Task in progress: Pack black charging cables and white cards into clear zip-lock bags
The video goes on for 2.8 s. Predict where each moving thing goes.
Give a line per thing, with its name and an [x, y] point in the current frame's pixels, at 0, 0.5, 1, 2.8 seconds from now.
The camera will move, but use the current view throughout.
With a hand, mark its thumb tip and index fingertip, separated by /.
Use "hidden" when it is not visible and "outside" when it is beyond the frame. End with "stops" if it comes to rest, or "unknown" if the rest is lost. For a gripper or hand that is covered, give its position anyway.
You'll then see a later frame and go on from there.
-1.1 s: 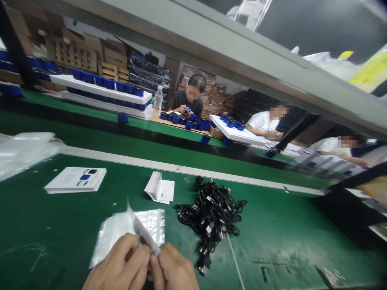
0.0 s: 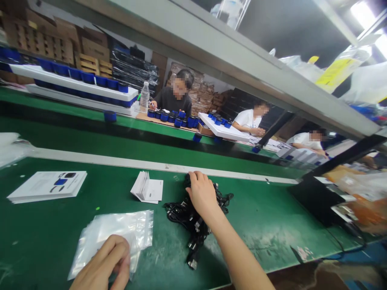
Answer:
clear zip-lock bag: hidden [125, 256] [116, 260] [118, 276]
coiled black charging cable: [189, 180] [190, 196] [127, 259] [115, 281]
right hand: [191, 188]/[187, 180] [188, 185]/[188, 195] [135, 267]/[120, 270] [141, 255]/[140, 266]

